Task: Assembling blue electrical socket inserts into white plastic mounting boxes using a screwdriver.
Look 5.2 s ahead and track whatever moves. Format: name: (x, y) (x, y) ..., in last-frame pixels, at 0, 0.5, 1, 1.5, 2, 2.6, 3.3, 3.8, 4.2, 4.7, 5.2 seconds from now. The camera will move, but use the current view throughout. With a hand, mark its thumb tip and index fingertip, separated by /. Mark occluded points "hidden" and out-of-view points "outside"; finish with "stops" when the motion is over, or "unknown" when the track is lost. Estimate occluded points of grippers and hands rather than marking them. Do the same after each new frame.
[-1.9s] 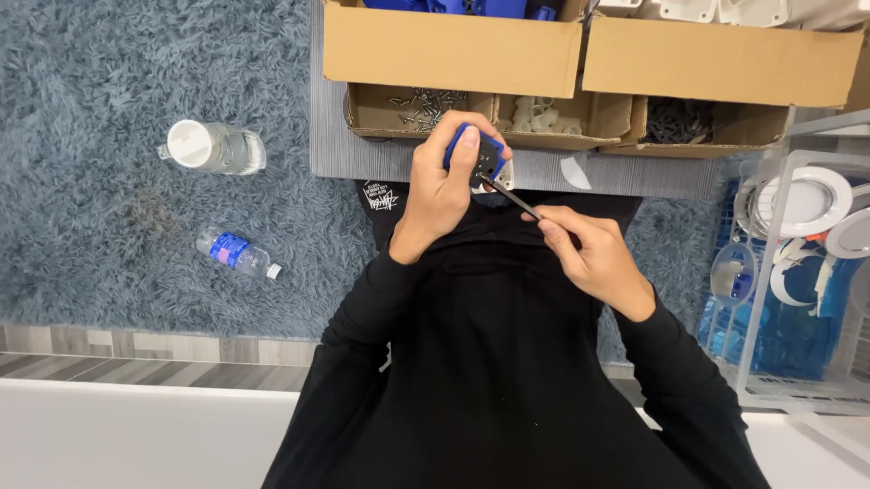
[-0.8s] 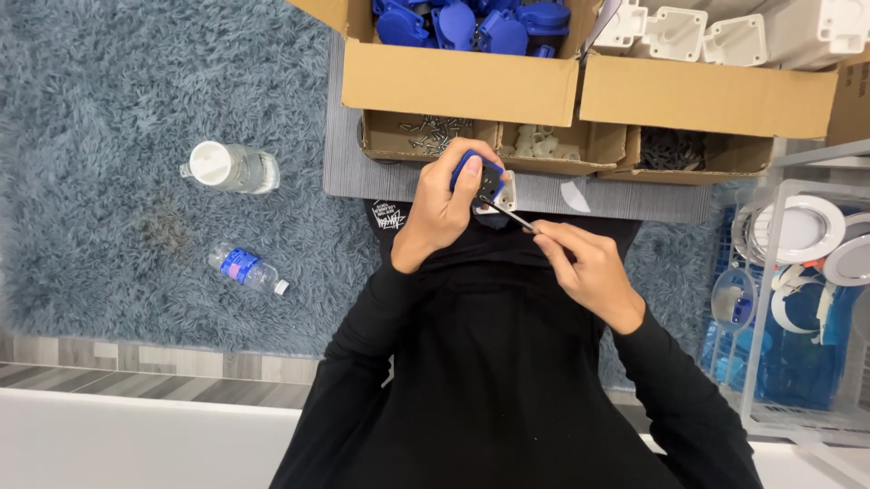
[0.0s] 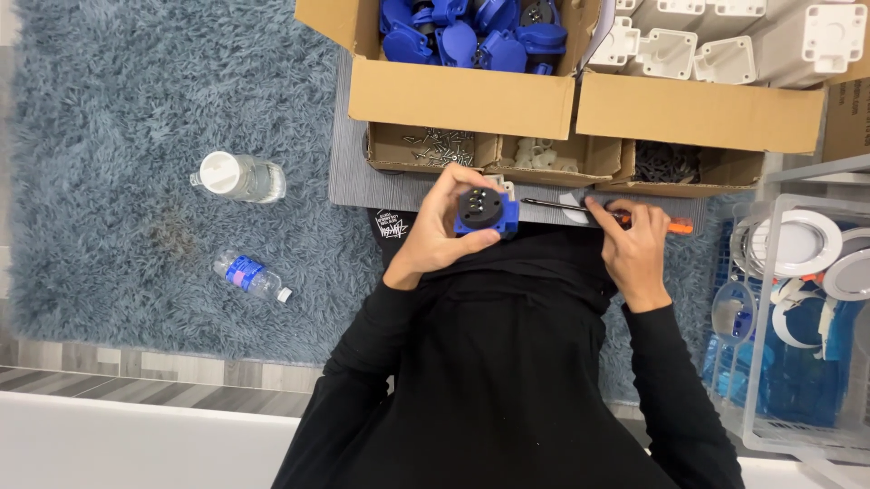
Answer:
blue socket insert with flip lid: (485, 212) (520, 220) (521, 238) (526, 234) (523, 236) (512, 235) (514, 227) (521, 249) (529, 245) (517, 249) (510, 227)
left hand: (499, 240)/(487, 185) (503, 201)/(539, 183) (495, 207)/(525, 205) (505, 211)/(527, 236) (502, 209)/(518, 238) (500, 221)/(531, 205) (503, 216)/(534, 201) (498, 207)/(529, 220) (512, 219)/(536, 247) (502, 224)/(530, 222) (517, 250)/(525, 189)
right hand: (609, 210)/(586, 202) (519, 253)/(562, 195) (501, 265)/(517, 198) (585, 191)/(544, 214) (582, 202)/(540, 217) (489, 239)/(515, 195) (493, 229)/(512, 192) (497, 279)/(512, 215) (580, 213)/(538, 228) (490, 272)/(516, 212) (503, 263)/(530, 208)

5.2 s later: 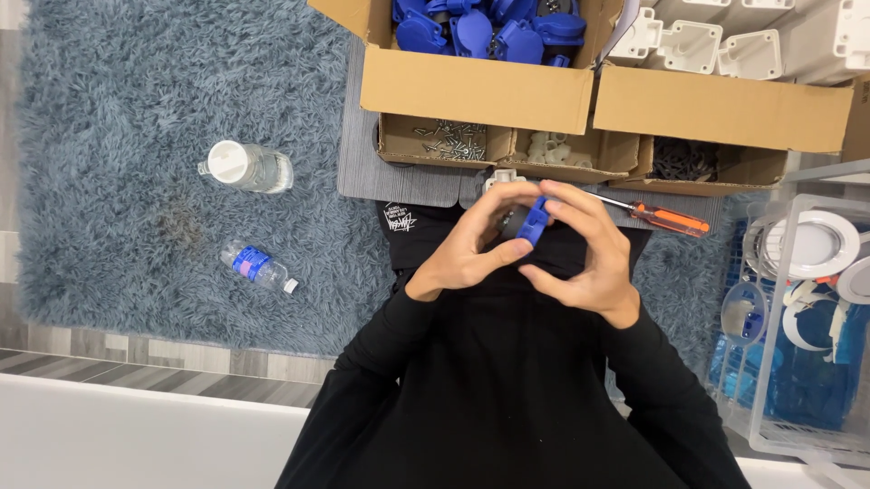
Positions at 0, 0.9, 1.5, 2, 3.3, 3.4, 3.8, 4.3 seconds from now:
blue socket insert with flip lid: (526, 224) (532, 218) (538, 221) (543, 213) (540, 211) (540, 213) (530, 212) (532, 226)
left hand: (532, 248)/(543, 185) (529, 232)/(539, 183) (542, 249)/(534, 168) (541, 241)/(544, 203) (539, 235)/(534, 181) (542, 242)/(532, 190) (545, 243)/(529, 175) (518, 236)/(545, 185)
right hand: (517, 260)/(547, 205) (536, 242)/(549, 217) (543, 234)/(554, 205) (559, 224)/(561, 186) (549, 240)/(563, 190) (556, 234)/(566, 177) (539, 244)/(555, 189) (506, 241)/(528, 201)

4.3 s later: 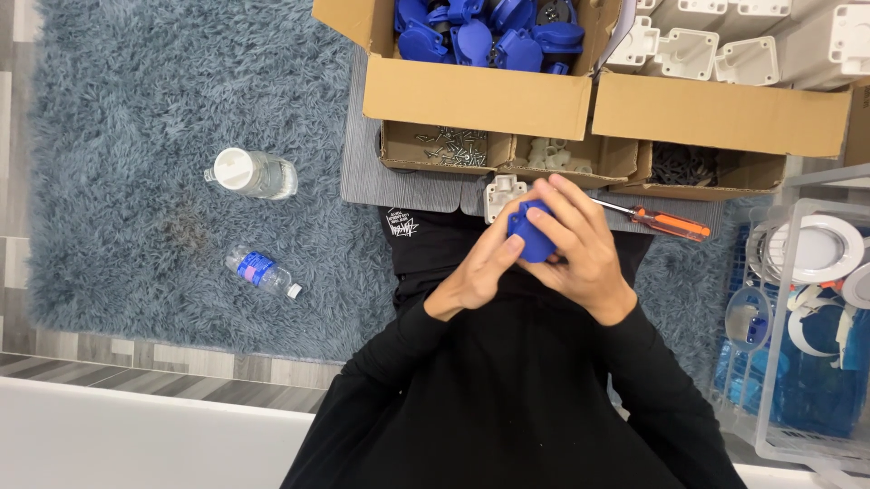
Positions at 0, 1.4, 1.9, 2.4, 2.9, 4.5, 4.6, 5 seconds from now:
blue socket insert with flip lid: (531, 231) (447, 185) (477, 196) (483, 199) (489, 199) hidden hidden hidden
left hand: (518, 241)/(545, 190) (435, 192)/(456, 141) (487, 224)/(491, 164) (490, 225)/(497, 162) (481, 209)/(505, 158) unknown
right hand: (506, 246)/(527, 206) (402, 372)/(406, 373) (397, 402)/(399, 388) (386, 410)/(375, 408) (372, 438)/(353, 440) (480, 288)/(476, 287) (482, 288)/(480, 287) (520, 259)/(518, 264)

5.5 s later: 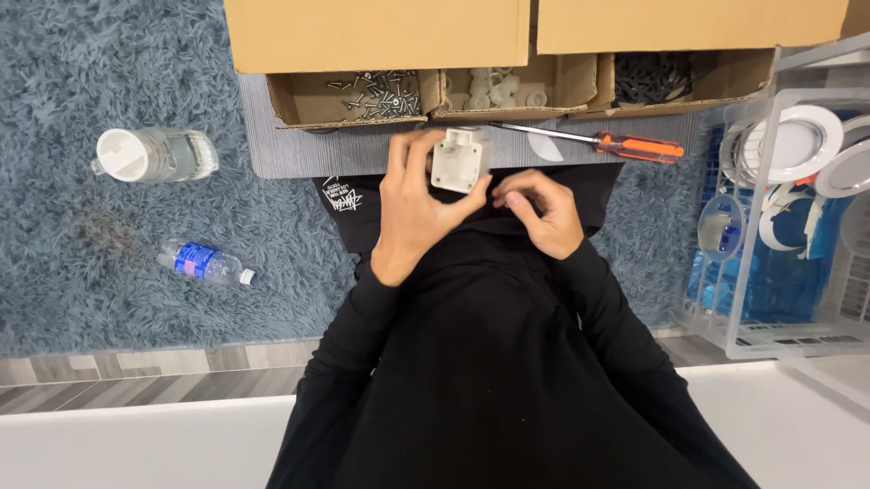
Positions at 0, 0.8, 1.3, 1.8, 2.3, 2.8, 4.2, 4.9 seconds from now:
white plastic mounting box: (458, 160) (486, 191) (473, 161) (472, 157) (473, 153) (473, 152) (467, 162) (463, 167)
left hand: (486, 177)/(444, 136) (501, 231)/(474, 145) (492, 182)/(465, 133) (490, 178)/(462, 130) (490, 180)/(469, 125) (491, 180)/(470, 123) (486, 184)/(469, 129) (480, 187)/(464, 141)
right hand: (509, 193)/(502, 191) (489, 216)/(523, 155) (542, 162)/(539, 156) (526, 163)/(520, 158) (499, 156)/(490, 159) (494, 152)/(486, 159) (472, 141)/(462, 137) (468, 140)/(464, 136)

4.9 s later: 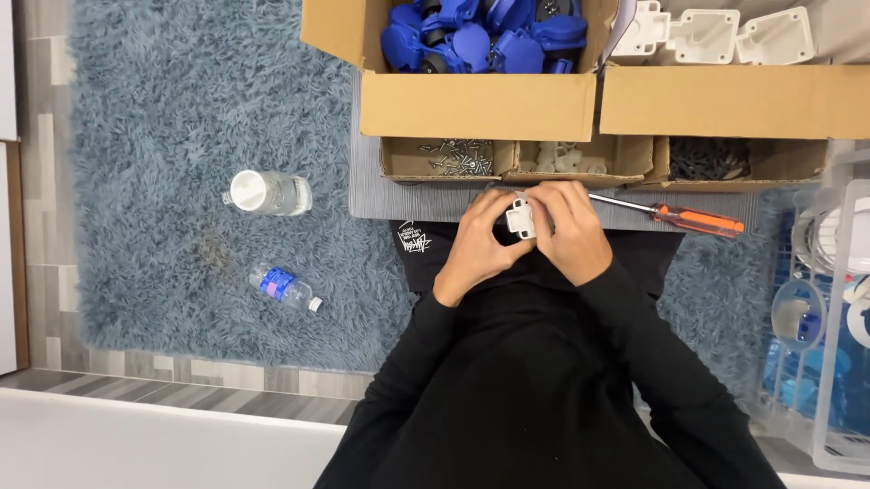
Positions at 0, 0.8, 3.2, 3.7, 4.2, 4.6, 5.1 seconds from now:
assembled white box with blue socket: (799, 322) (799, 322) (799, 322) (799, 322) (799, 322) (803, 310) outside
left hand: (537, 239)/(526, 199) (535, 240)/(528, 195) (570, 259)/(578, 231) (560, 245)/(569, 225) (551, 249)/(557, 226) (554, 251)/(560, 230) (554, 256)/(560, 234)

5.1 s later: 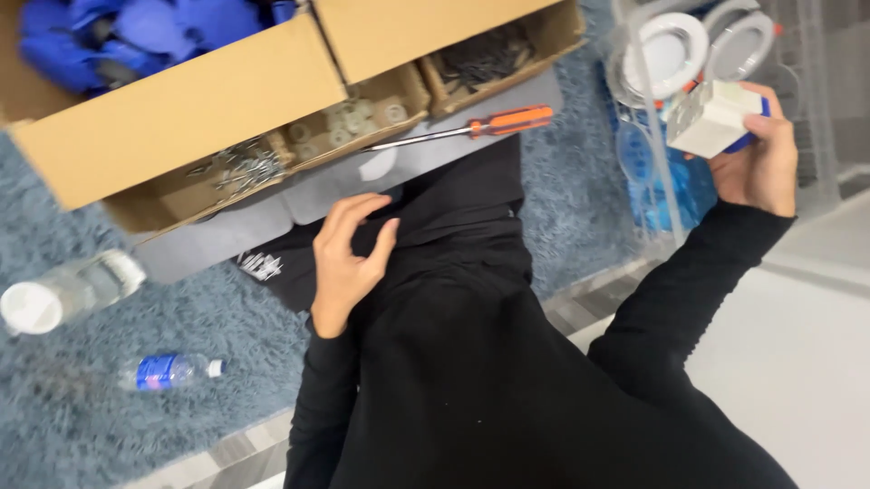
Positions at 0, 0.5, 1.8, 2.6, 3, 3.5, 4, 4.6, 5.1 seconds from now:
assembled white box with blue socket: (718, 120) (356, 220) (316, 231) (319, 230) (319, 229) (321, 228) (339, 216) (341, 207) (342, 199)
small white threaded cap: hidden (371, 209) (343, 204) (333, 215) (332, 211) (328, 214) (286, 194) hidden hidden
left hand: (393, 224)/(385, 200) (364, 236)/(340, 192) (365, 205)/(330, 205) (339, 215)/(333, 196) (362, 208)/(327, 188) (344, 217)/(325, 201) (318, 193)/(281, 202) (392, 226)/(355, 199) (376, 208)/(351, 178)
right hand: (747, 125)/(730, 87) (383, 242)/(366, 181) (360, 217)/(343, 173) (360, 216)/(345, 171) (359, 218)/(345, 172) (357, 219)/(344, 172) (360, 222)/(349, 175) (368, 232)/(353, 165) (506, 139)/(506, 114)

